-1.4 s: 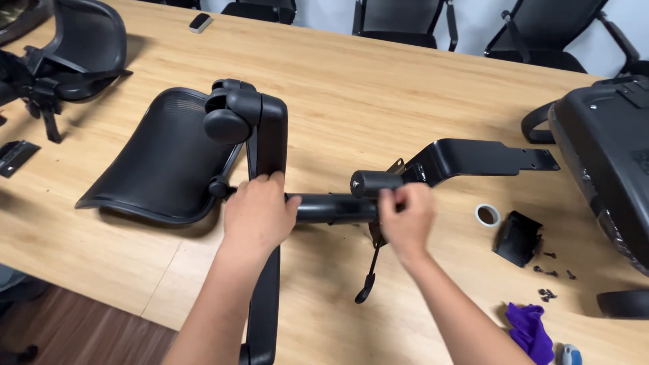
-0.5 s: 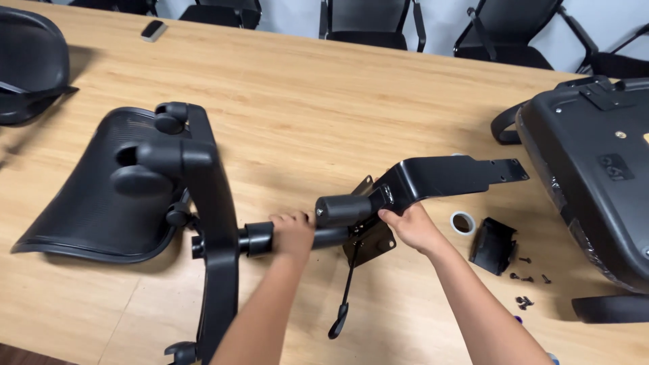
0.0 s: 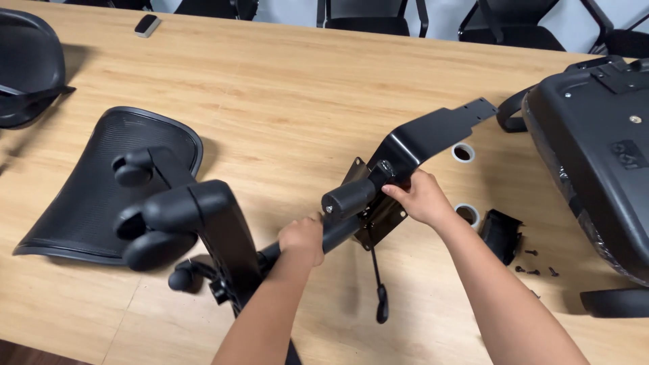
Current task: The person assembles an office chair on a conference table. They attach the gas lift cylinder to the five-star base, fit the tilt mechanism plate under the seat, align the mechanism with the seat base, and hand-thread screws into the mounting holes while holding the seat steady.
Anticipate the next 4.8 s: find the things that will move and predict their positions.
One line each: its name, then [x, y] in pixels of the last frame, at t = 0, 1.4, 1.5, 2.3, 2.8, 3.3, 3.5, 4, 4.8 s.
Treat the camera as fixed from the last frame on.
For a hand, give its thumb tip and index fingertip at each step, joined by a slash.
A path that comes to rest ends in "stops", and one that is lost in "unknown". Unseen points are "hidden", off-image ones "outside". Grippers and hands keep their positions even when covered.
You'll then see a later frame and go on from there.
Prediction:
black five-star chair base with gas lift and tilt mechanism: [333, 234] [342, 251] [344, 250] [333, 243] [328, 254] [366, 273] [374, 288] [355, 303] [344, 298]
left hand: [315, 253]/[313, 223] [318, 274]/[310, 243] [318, 270]/[311, 243] [292, 264]/[304, 225] [281, 254]/[291, 228] [298, 249]/[329, 214] [322, 255]/[336, 225] [335, 286]/[337, 246] [263, 264]/[238, 208]
right hand: [385, 191]/[391, 179] [396, 180]/[398, 172] [395, 177]/[393, 175] [423, 188]/[416, 195] [446, 220]/[447, 178] [499, 187]/[531, 146] [496, 155]/[553, 121] [440, 130]/[468, 42] [530, 114]/[511, 114]

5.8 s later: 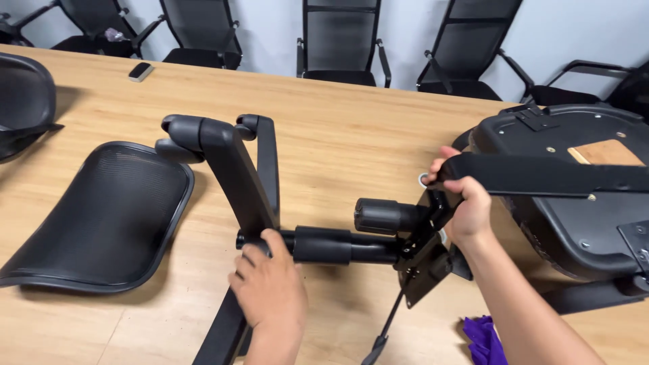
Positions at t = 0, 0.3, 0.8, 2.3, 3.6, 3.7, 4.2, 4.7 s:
black five-star chair base with gas lift and tilt mechanism: [330, 246] [347, 243] [337, 229] [358, 222] [376, 253] [376, 279] [369, 279] [369, 289]
left hand: [302, 267]/[269, 227] [331, 244]/[324, 210] [308, 175]/[304, 152] [486, 245]/[460, 282] [378, 301]/[379, 277] [393, 245]/[384, 223] [385, 227]/[361, 211] [383, 234]/[363, 219]
right hand: [456, 182]/[445, 151] [437, 198]/[424, 166] [429, 202]/[417, 171] [369, 129]/[368, 138] [396, 157]/[384, 166] [395, 160]/[384, 169] [388, 177]/[381, 178] [389, 186]/[383, 185]

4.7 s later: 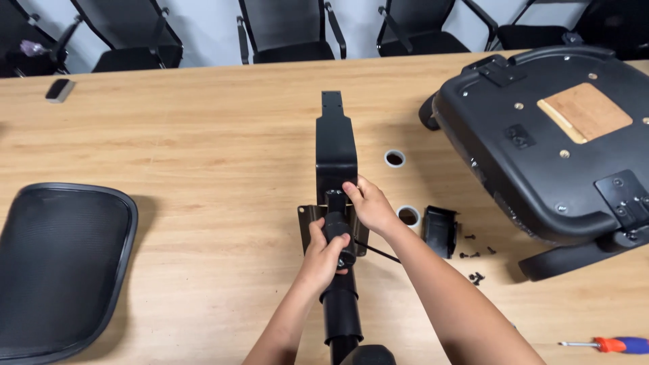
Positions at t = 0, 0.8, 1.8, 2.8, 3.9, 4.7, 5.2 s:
black five-star chair base with gas lift and tilt mechanism: [341, 294] [350, 288] [352, 246] [335, 243] [315, 254] [321, 269] [317, 264]
black chair seat with armrests: [558, 137] [558, 137] [505, 98] [409, 99] [356, 123] [313, 158] [318, 187]
left hand: [345, 235]/[326, 220] [395, 211]/[395, 196] [380, 119]/[372, 98] [333, 155]/[319, 148] [305, 148]/[297, 131] [317, 152]/[312, 133] [309, 154]/[302, 138]
right hand: [345, 182]/[341, 180] [536, 170]/[576, 156] [543, 160]/[606, 142] [475, 81]/[508, 55] [415, 116]/[431, 82] [385, 151]/[360, 112] [383, 157]/[362, 118]

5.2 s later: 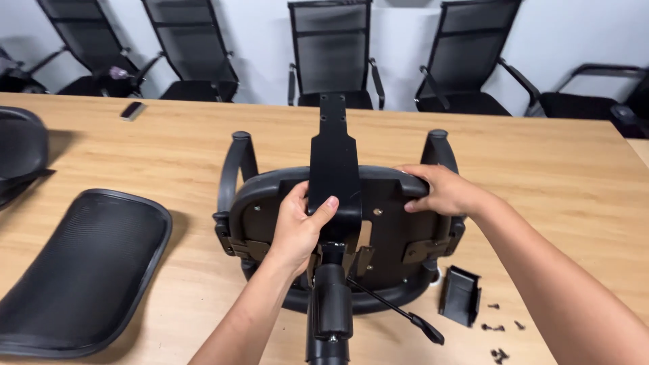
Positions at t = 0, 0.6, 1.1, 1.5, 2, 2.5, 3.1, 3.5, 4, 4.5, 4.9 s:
black five-star chair base with gas lift and tilt mechanism: [331, 304] [342, 313] [341, 327] [345, 330] [336, 344] [338, 358] [337, 358] [333, 356] [330, 360] [330, 360] [334, 362]
black chair seat with armrests: [340, 228] [334, 230] [333, 235] [335, 240] [327, 261] [329, 264] [332, 260] [328, 259] [330, 261] stops
left hand: [336, 198]/[332, 182] [311, 212]/[311, 205] [344, 184]/[311, 151] [330, 174]/[325, 183] [304, 201]/[311, 211] [301, 257]/[314, 214] [297, 243]/[319, 201] [301, 256]/[316, 209] [293, 252]/[309, 217] stops
right hand: [405, 208]/[389, 169] [409, 208]/[408, 160] [402, 213]/[419, 168] [354, 236]/[358, 222] [343, 240]/[342, 230] [348, 249]/[346, 236] [357, 242]/[356, 230] [358, 242]/[353, 226] [351, 249]/[352, 235] [356, 255]/[366, 245] [353, 254]/[359, 244]

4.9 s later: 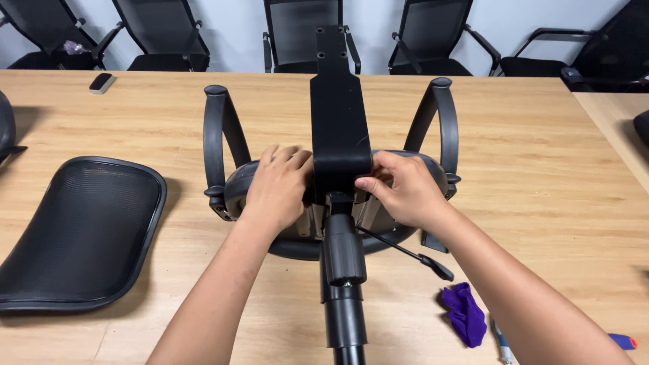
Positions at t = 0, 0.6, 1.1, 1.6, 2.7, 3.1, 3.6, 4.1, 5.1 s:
black five-star chair base with gas lift and tilt mechanism: [344, 274] [341, 273] [340, 275] [341, 271] [333, 254] [340, 249] [341, 253] [339, 252] [331, 267]
black chair seat with armrests: [335, 198] [331, 197] [332, 198] [332, 197] [329, 190] [332, 181] [333, 182] [333, 183] [322, 197]
left hand: [297, 189]/[313, 156] [347, 199]/[330, 156] [347, 198]/[335, 174] [349, 191]/[339, 176] [349, 156]/[343, 150] [340, 135]/[342, 145] [338, 140]/[341, 160] [308, 106]/[299, 122] [340, 188]/[313, 125]
right hand: [357, 181]/[361, 174] [359, 182]/[361, 173] [360, 182]/[359, 171] [363, 179]/[364, 169] [384, 156]/[373, 135] [383, 150]/[373, 132] [382, 142]/[371, 128] [380, 138]/[372, 125] [370, 203]/[375, 190]

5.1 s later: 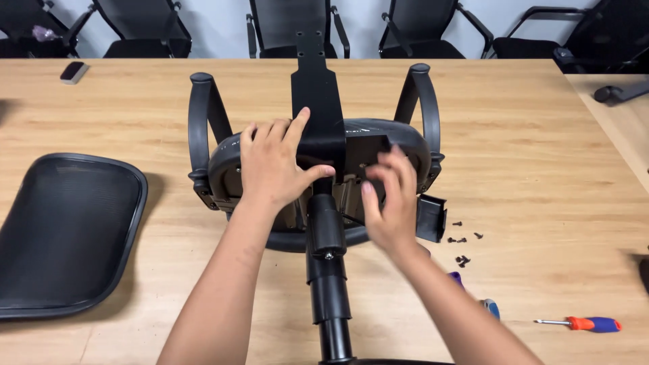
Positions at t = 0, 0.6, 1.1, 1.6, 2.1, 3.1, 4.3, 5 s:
left hand: [335, 173]/[305, 108] [340, 177]/[307, 109] [327, 153]/[286, 102] [353, 190]/[323, 153] [350, 189]/[321, 155] [352, 186]/[309, 170] [350, 185]/[319, 161] [350, 187]/[313, 175]
right hand: [365, 188]/[370, 175] [319, 260]/[321, 260] [321, 263]/[326, 262] [313, 267]/[319, 262] [319, 274]/[327, 264] [328, 271]/[334, 258] [318, 272]/[318, 270] [316, 292]/[328, 277]

